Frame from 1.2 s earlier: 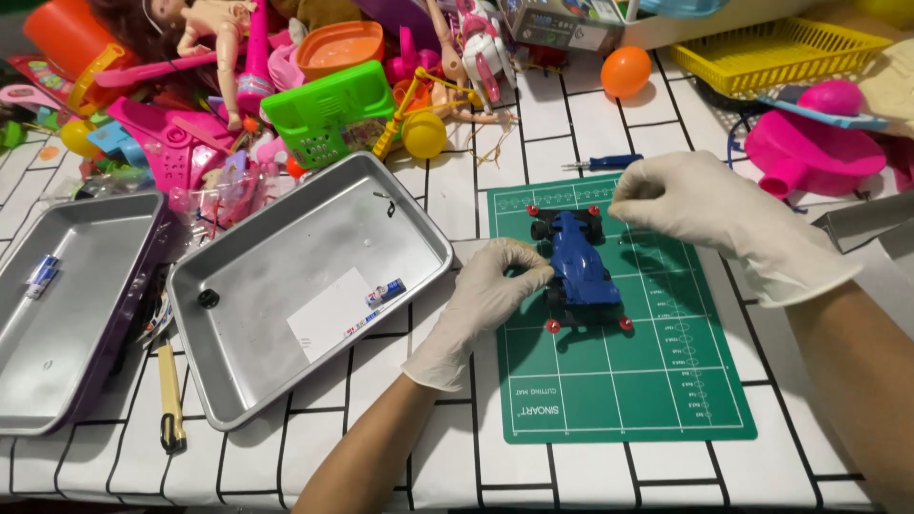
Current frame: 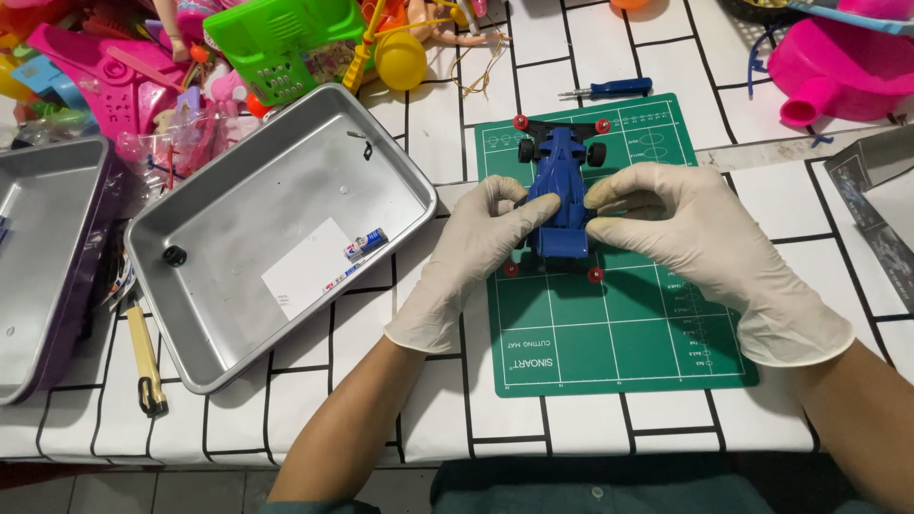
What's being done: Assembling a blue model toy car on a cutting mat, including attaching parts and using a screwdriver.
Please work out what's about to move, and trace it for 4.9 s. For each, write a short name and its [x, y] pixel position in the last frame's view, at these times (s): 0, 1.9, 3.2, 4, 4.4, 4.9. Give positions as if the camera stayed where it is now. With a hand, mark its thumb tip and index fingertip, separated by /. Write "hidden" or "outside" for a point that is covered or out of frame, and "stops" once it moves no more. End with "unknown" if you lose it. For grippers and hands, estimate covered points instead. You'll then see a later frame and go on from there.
blue model toy car: [560, 193] [388, 129] [298, 109] [242, 112] [251, 116] [393, 123]
shallow gray cardboard box: hidden [735, 230] [549, 259] stops
small black plastic clip: [363, 144] hidden hidden hidden hidden [432, 162]
left hand: [554, 202]/[523, 207] [363, 131]/[375, 132] [273, 117]/[284, 123] [227, 104]/[246, 111] [233, 106]/[257, 119] [394, 122]/[397, 116]
right hand: [588, 232]/[583, 204] [831, 336]/[798, 313] [566, 227]/[537, 224] [375, 145]/[368, 146] [393, 165]/[397, 174] [477, 164]/[472, 153]

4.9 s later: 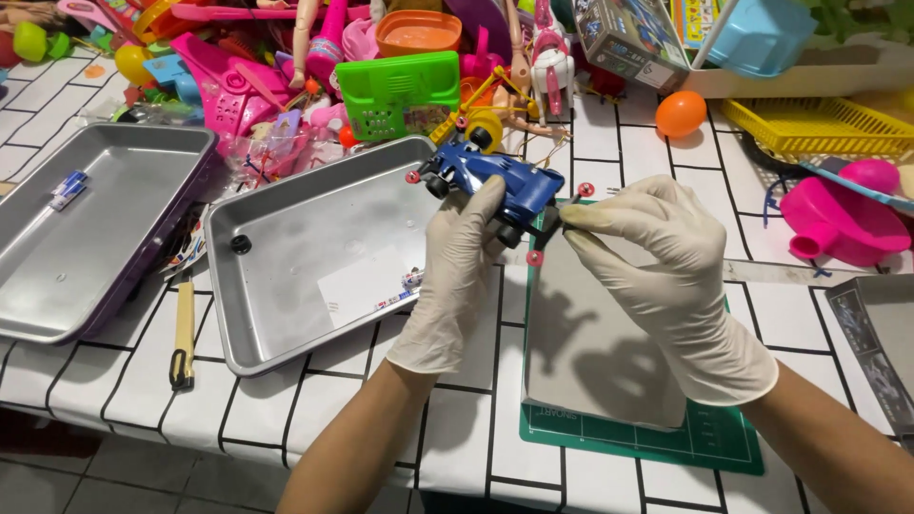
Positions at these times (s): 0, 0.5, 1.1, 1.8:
blue model toy car: [493, 183] [519, 201] stops
left hand: [502, 182]/[490, 178] [541, 196]/[515, 186] [550, 200]/[512, 185] [528, 212]/[501, 184]
right hand: [566, 229]/[570, 220] [580, 228]/[589, 222] [581, 223]/[585, 221] [585, 208]/[638, 204]

